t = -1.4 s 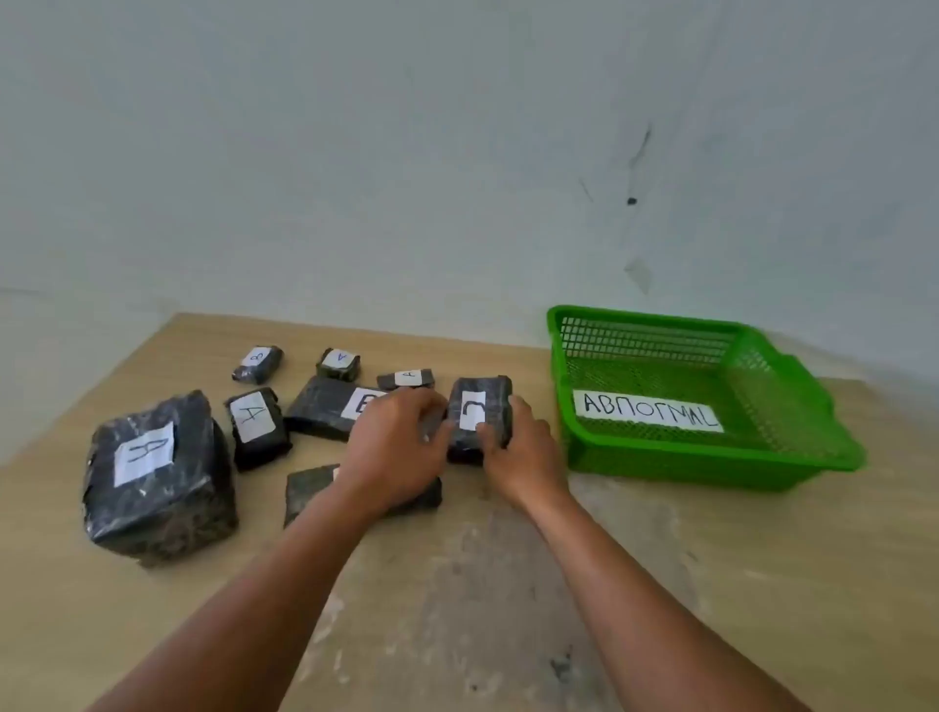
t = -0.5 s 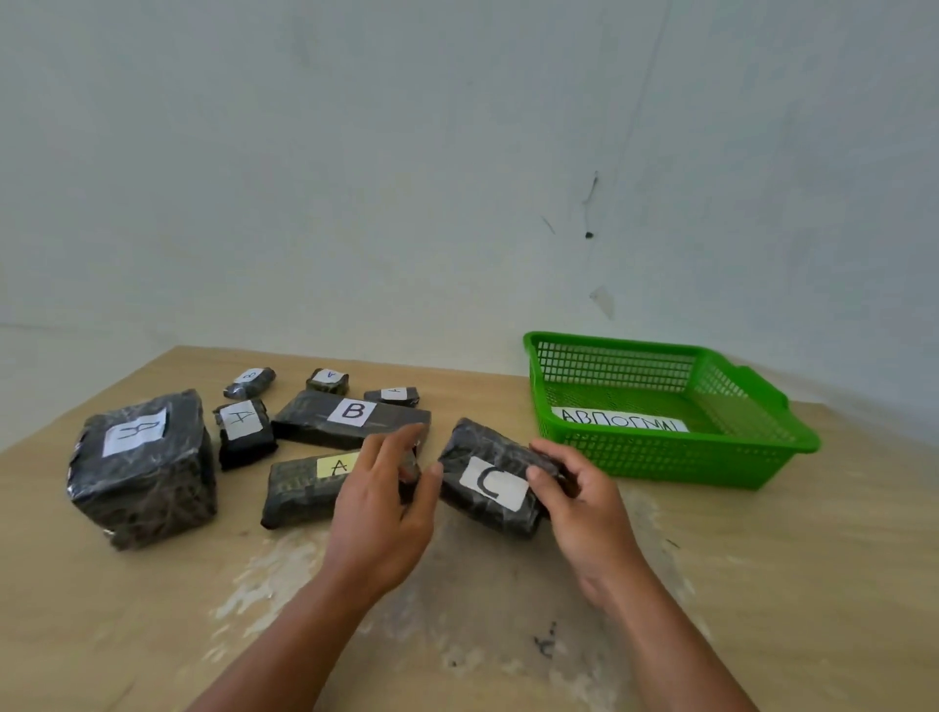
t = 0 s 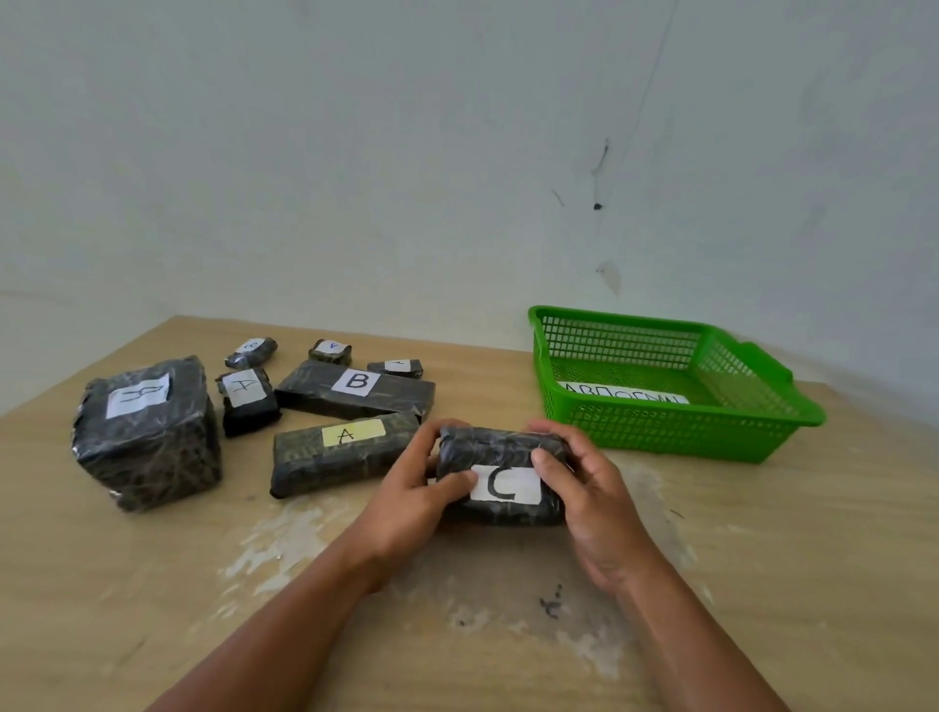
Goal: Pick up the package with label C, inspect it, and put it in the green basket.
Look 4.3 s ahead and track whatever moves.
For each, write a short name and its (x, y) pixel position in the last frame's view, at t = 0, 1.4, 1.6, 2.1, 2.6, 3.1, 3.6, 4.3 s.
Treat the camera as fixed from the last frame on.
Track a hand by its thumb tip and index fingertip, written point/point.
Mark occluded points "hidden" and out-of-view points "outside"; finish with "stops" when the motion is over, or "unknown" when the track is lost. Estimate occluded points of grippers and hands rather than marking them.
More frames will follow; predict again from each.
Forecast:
black package labeled C: (502, 476) (497, 437) (501, 453) (498, 451) (502, 439) (501, 445) (492, 451) (489, 443)
left hand: (473, 474)/(477, 432) (495, 449)/(462, 386) (473, 444)/(476, 430) (479, 443)/(462, 415) (478, 420)/(465, 398) (507, 452)/(480, 410) (489, 460)/(471, 418) (482, 440)/(478, 414)
right hand: (527, 452)/(525, 422) (511, 463)/(525, 397) (532, 443)/(524, 418) (514, 453)/(522, 422) (546, 442)/(533, 400) (508, 448)/(521, 417) (517, 454)/(508, 424) (538, 451)/(516, 415)

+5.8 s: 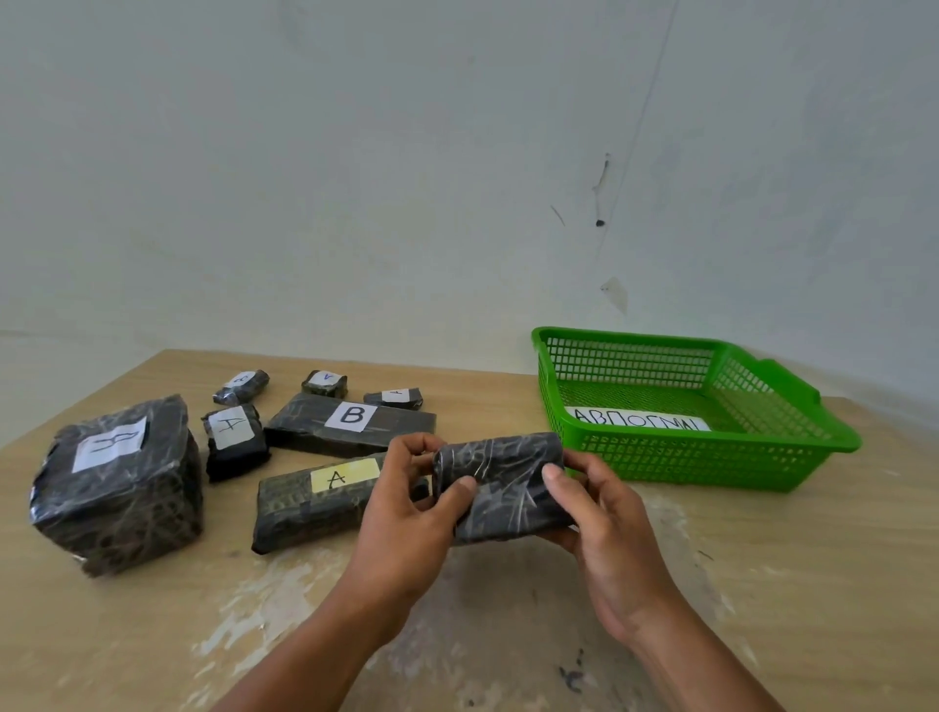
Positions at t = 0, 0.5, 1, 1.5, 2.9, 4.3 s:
black package labeled C: (503, 487) (516, 504) (507, 489) (505, 493) (499, 485) (497, 478)
left hand: (470, 478)/(455, 452) (496, 509)/(469, 491) (483, 473)/(480, 430) (506, 520)/(500, 463) (485, 478)/(467, 431) (464, 484)/(474, 445)
right hand: (543, 473)/(536, 455) (532, 496)/(556, 446) (543, 482)/(545, 448) (549, 467)/(550, 456) (534, 485)/(530, 440) (499, 518)/(524, 463)

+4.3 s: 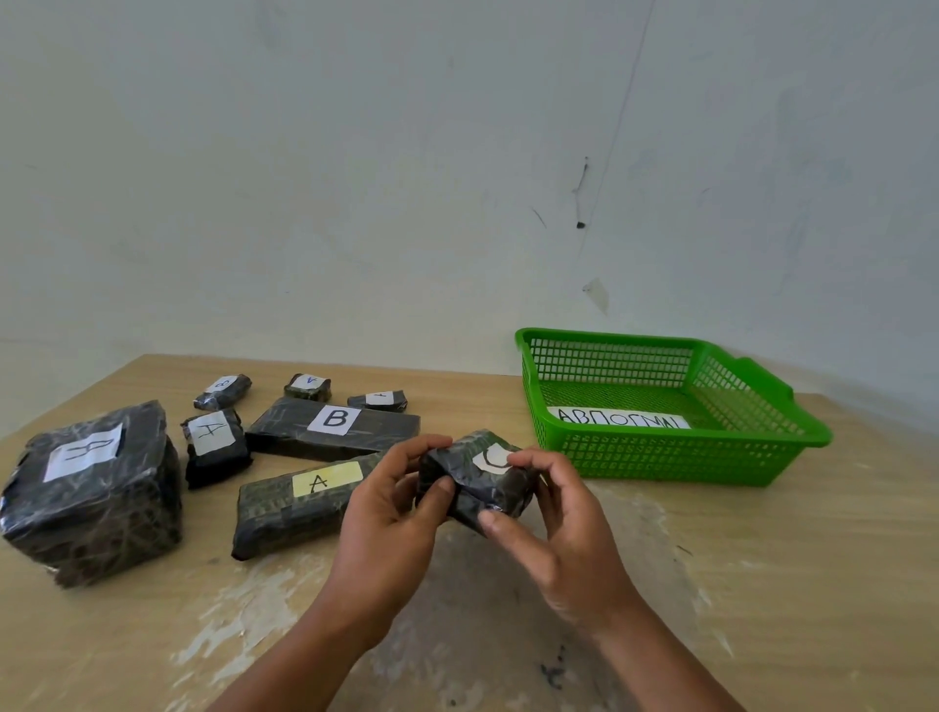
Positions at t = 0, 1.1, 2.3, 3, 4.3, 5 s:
black package labeled C: (478, 479) (475, 542) (492, 534) (489, 490) (487, 421) (595, 342)
left hand: (446, 485)/(455, 446) (467, 482)/(461, 482) (472, 507)/(468, 481) (453, 482)/(447, 504) (476, 451)/(438, 385) (503, 403)/(499, 365)
right hand: (480, 518)/(505, 463) (483, 512)/(503, 498) (497, 504)/(500, 455) (530, 487)/(519, 444) (523, 461)/(559, 377) (612, 377)/(622, 325)

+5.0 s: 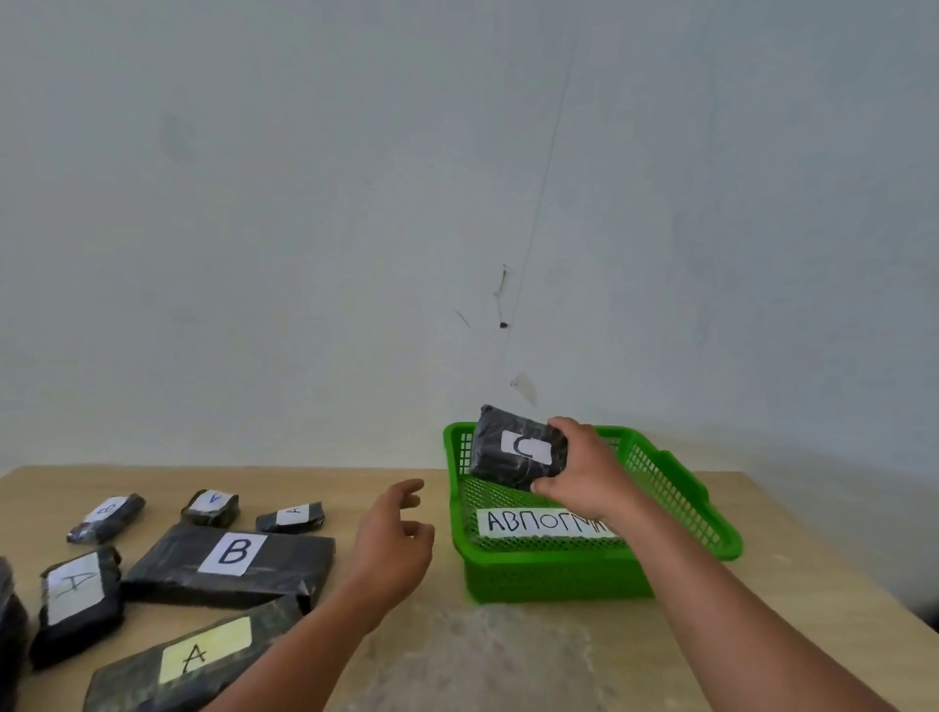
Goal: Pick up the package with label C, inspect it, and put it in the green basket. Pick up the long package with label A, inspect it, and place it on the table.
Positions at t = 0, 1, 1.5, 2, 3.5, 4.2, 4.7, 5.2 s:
black package labeled C: (518, 449) (491, 477) (495, 478) (494, 491) stops
long black package with yellow A label: (198, 664) (198, 664) (198, 664) (198, 664) (382, 660) (418, 687) outside (372, 705)
left hand: (424, 521)/(421, 478) (440, 555)/(426, 486) (444, 571)/(448, 524) (323, 635)/(338, 594) (323, 643)/(330, 636) outside/(349, 690) (361, 657)/(382, 649) (317, 621)/(328, 632)
right hand: (534, 490)/(544, 430) (511, 508)/(519, 442) (511, 469)/(509, 454) (371, 542)/(363, 540) (434, 646)/(419, 628) (429, 625)/(474, 585) (403, 646)/(382, 632) (367, 696)/(378, 598)

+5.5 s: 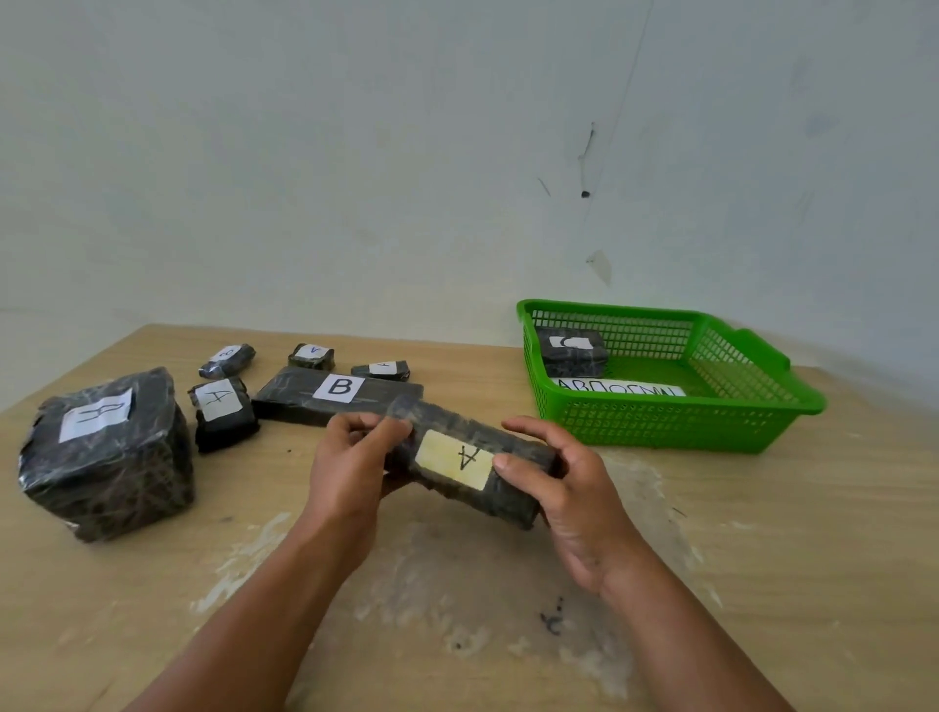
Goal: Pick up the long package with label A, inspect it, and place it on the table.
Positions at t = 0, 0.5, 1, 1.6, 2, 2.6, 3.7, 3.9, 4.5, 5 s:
long black package with yellow A label: (467, 462) (470, 464) (470, 436) (479, 448) (481, 445) (489, 450) (467, 448) (478, 445) (438, 480) (445, 493)
left hand: (406, 425)/(390, 421) (444, 440)/(428, 414) (447, 451)/(426, 400) (451, 447)/(427, 427) (448, 436)/(425, 415) (432, 477)/(421, 428) (458, 450)/(431, 400) (472, 497)/(451, 396) (458, 438)/(401, 368) (434, 413)/(419, 393)
right hand: (489, 461)/(499, 422) (519, 442)/(512, 427) (510, 449)/(518, 409) (534, 445)/(524, 426) (536, 446)/(528, 431) (532, 454)/(531, 403) (452, 502)/(503, 492) (486, 488)/(512, 492) (450, 529)/(488, 504) (447, 494)/(461, 470)

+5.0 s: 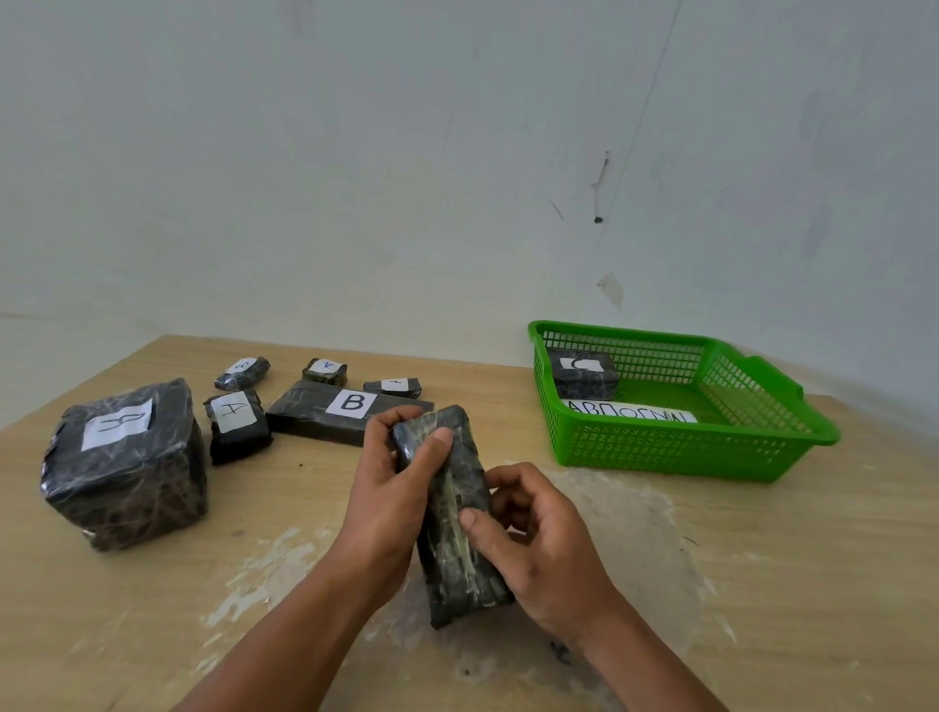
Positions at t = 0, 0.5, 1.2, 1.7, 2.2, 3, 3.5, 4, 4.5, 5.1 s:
long black package with yellow A label: (455, 514) (466, 508) (496, 552) (444, 479) (454, 474) (465, 471) (477, 466) (477, 459) (486, 453) (498, 463)
left hand: (448, 433)/(433, 412) (462, 440)/(458, 420) (485, 453)/(508, 440) (433, 428)/(415, 390) (470, 499)/(431, 388) (448, 439)/(451, 420) (486, 510)/(467, 430) (476, 480)/(466, 430) (476, 493)/(461, 412) (495, 473)/(475, 404)
right hand: (459, 515)/(473, 491) (473, 501)/(482, 482) (501, 471)/(510, 474) (459, 534)/(456, 462) (462, 541)/(467, 452) (482, 522)/(486, 459) (498, 518)/(501, 452) (496, 526)/(503, 452) (508, 487)/(519, 428) (523, 471)/(509, 421)

